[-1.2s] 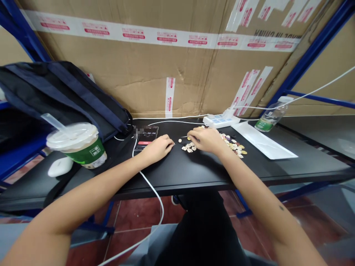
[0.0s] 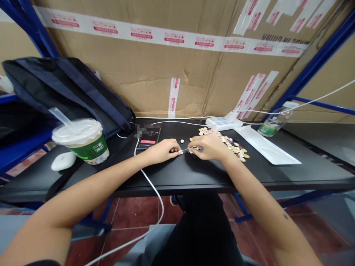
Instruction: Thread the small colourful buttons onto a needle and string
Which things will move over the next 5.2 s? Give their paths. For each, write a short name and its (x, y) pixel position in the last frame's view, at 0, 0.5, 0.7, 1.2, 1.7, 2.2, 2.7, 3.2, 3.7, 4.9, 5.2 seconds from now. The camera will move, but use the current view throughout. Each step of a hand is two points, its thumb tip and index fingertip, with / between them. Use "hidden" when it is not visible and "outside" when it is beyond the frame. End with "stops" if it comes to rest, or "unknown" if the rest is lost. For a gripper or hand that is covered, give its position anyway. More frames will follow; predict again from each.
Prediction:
thin metal needle: (185, 150) (187, 143) (187, 141) (186, 146) (185, 150) (186, 148) (187, 149) (188, 149) (189, 150) (187, 154) (187, 154)
cream button: (181, 152) (184, 143) stops
cream button: hidden (190, 146) (190, 146) (190, 146) (181, 152) (182, 149) (183, 146) stops
cream button: (191, 151) (191, 151) (191, 151) (191, 151) (191, 151) (191, 151) (191, 151) (188, 153) (184, 156) stops
left hand: (181, 154)/(183, 154) (176, 147)/(177, 146) (176, 146)/(177, 148) (177, 147)/(178, 146) (182, 154)/(181, 154) (178, 151)/(179, 151) (176, 146)/(179, 145) (181, 153)/(185, 150) (185, 159)/(183, 154) (180, 159)/(183, 158) (178, 161)/(182, 158)
right hand: (191, 148)/(191, 150) (193, 142)/(193, 144) (196, 141)/(196, 141) (200, 143)/(200, 145) (190, 148)/(190, 148) (190, 146)/(191, 147) (199, 143)/(202, 145) (195, 149)/(197, 149) (194, 148)/(196, 149) (191, 153)/(193, 153) (190, 153)/(191, 154)

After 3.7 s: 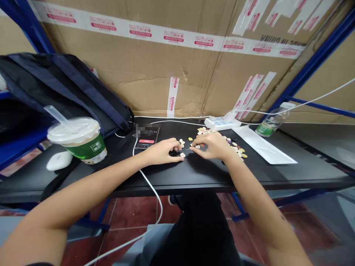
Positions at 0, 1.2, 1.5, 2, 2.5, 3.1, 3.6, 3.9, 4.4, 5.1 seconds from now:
cream button: (183, 155) (182, 156) (181, 157) (181, 157) (182, 151) (184, 147) hidden hidden hidden hidden
cream button: hidden hidden hidden hidden hidden (193, 144) (189, 150) (183, 152) (180, 154) (183, 145)
left hand: (184, 159)/(182, 153) (179, 159)/(182, 157) (177, 161)/(181, 158) (182, 158)/(181, 158) (177, 152)/(177, 151) (175, 147)/(177, 149) (180, 155)/(187, 149) (183, 155)/(180, 152) (180, 155)/(180, 155) (176, 147)/(176, 148)
right hand: (193, 148)/(195, 148) (190, 152)/(191, 153) (189, 153)/(190, 153) (189, 153)/(190, 153) (190, 148)/(192, 148) (201, 142)/(203, 142) (197, 147)/(197, 147) (191, 149)/(191, 149) (188, 151)/(188, 151) (202, 143)/(205, 144)

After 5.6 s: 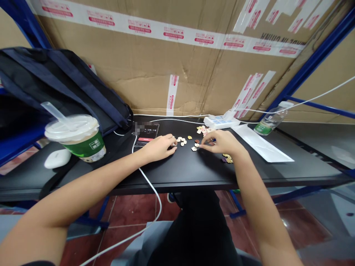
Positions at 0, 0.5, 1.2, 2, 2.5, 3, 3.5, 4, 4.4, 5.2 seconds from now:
cream button: (194, 149) (180, 153) (180, 153) (186, 145) stops
cream button: (196, 145) (196, 145) (196, 145) (196, 145) (195, 145) (181, 154) (180, 155) (180, 154) (179, 154) (183, 147)
left hand: (177, 148)/(177, 148) (182, 155)/(179, 154) (175, 155)/(177, 154) (175, 148)/(174, 150) (177, 148)/(175, 149) (183, 156)/(181, 156) (179, 155)/(180, 156) (177, 157)/(178, 155) (176, 158)/(177, 155) (169, 139)/(162, 131)
right hand: (201, 146)/(203, 145) (188, 149)/(188, 151) (188, 149)/(188, 150) (200, 141)/(203, 143) (202, 143)/(204, 143) (189, 151)/(189, 152) (188, 151)/(189, 152) (188, 151)/(188, 152) (187, 151)/(188, 151) (201, 138)/(203, 138)

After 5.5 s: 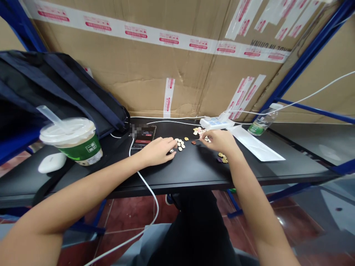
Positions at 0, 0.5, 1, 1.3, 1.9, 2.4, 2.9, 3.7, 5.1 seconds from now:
thin metal needle: hidden hidden (183, 154) (184, 154) (184, 153) (184, 152) (183, 153) (191, 139) (187, 153)
yellow button: (186, 138) (186, 138) (186, 138) (186, 138) (186, 138) (186, 138) (186, 138) (186, 138) (183, 156)
reddish-brown button: (194, 142) (188, 150) (179, 157) (180, 156) (179, 156) (179, 156) (179, 155) (180, 151) (180, 151)
left hand: (176, 152)/(176, 150) (178, 154)/(176, 153) (181, 160)/(178, 158) (177, 158)/(182, 157) (159, 139)/(154, 132) (176, 152)/(174, 150) (179, 157)/(179, 156) (174, 151)/(175, 151) (179, 157)/(184, 154)
right hand: (201, 139)/(204, 140) (195, 148)/(197, 148) (187, 153)/(188, 154) (189, 153)/(189, 153) (188, 151)/(189, 152) (189, 151)/(189, 151) (188, 152)/(187, 153) (196, 139)/(195, 139) (192, 153)/(189, 153)

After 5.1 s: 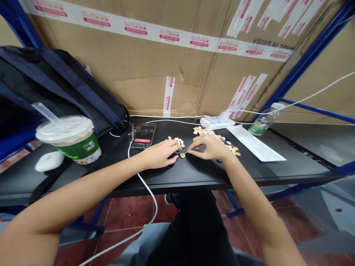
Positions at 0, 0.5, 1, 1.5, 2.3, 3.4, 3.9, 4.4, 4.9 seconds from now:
thin metal needle: (186, 153) (188, 151) (185, 153) (185, 153) (194, 136) hidden hidden hidden hidden
yellow button: (182, 156) (180, 156) (179, 155) (178, 157) (182, 157) (180, 137) hidden hidden hidden
left hand: (179, 157)/(183, 153) (181, 160)/(177, 156) (181, 158)/(178, 156) (177, 158)/(177, 157) (176, 157)/(176, 156) (175, 143)/(174, 143) (178, 144)/(176, 143) stops
right hand: (192, 152)/(188, 152) (194, 150)/(192, 150) (190, 152)/(187, 153) (191, 151)/(189, 152) (200, 141)/(196, 138) (179, 140)/(181, 137) (181, 146)/(179, 142) (180, 148)/(179, 144) (182, 150)/(178, 145)

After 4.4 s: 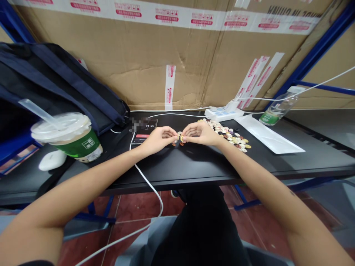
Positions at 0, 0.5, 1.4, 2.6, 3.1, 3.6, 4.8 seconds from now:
yellow button: hidden hidden hidden (176, 158) (177, 155) (178, 152) (181, 137)
left hand: (182, 138)/(179, 137) (182, 140)/(179, 138) (181, 142)/(178, 139) (177, 145)/(179, 143) (180, 160)/(184, 159) (178, 154)/(181, 154) (179, 138)/(179, 138)

